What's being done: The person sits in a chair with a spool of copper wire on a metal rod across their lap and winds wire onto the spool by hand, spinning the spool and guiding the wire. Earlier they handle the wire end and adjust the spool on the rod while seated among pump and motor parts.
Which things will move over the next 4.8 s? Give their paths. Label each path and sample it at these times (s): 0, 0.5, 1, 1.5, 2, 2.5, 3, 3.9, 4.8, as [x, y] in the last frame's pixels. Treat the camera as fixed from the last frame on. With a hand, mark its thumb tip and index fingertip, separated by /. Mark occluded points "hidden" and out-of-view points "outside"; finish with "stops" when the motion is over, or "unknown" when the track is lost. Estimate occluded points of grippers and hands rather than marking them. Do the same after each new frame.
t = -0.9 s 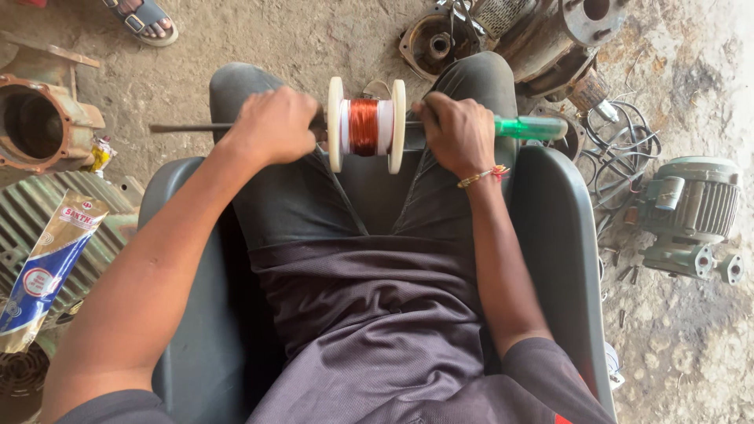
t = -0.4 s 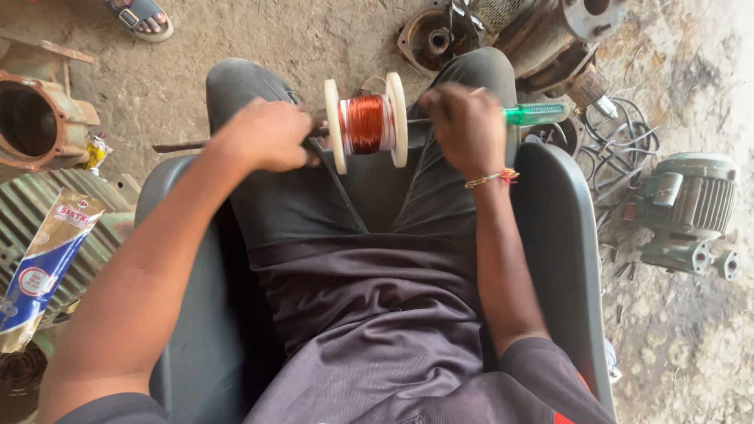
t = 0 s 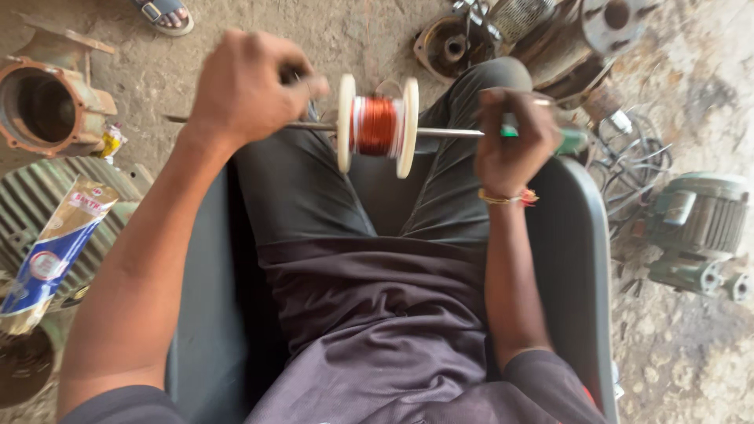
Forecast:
white spool of copper wire: [377, 126] [371, 124] [363, 125] [372, 129] [369, 128] [373, 106] [365, 100] [365, 124] [368, 124]
long screwdriver with green handle: [428, 132] [420, 125] [413, 128] [422, 132] [420, 132] [426, 109] [412, 103] [413, 123] [417, 127]
left hand: [313, 85]/[306, 79] [314, 115]/[315, 107] [306, 134]/[304, 123] [306, 131]/[298, 114] [294, 97]/[289, 81] [302, 103]/[307, 90] [294, 110]/[300, 105] [305, 115]/[307, 101] [306, 133]/[306, 130]
right hand: [488, 88]/[482, 97] [437, 93]/[448, 108] [428, 103]/[445, 122] [452, 96]/[457, 106] [492, 88]/[488, 97] [479, 79]/[483, 87] [423, 93]/[429, 97] [431, 132]/[432, 98] [438, 133]/[434, 122]

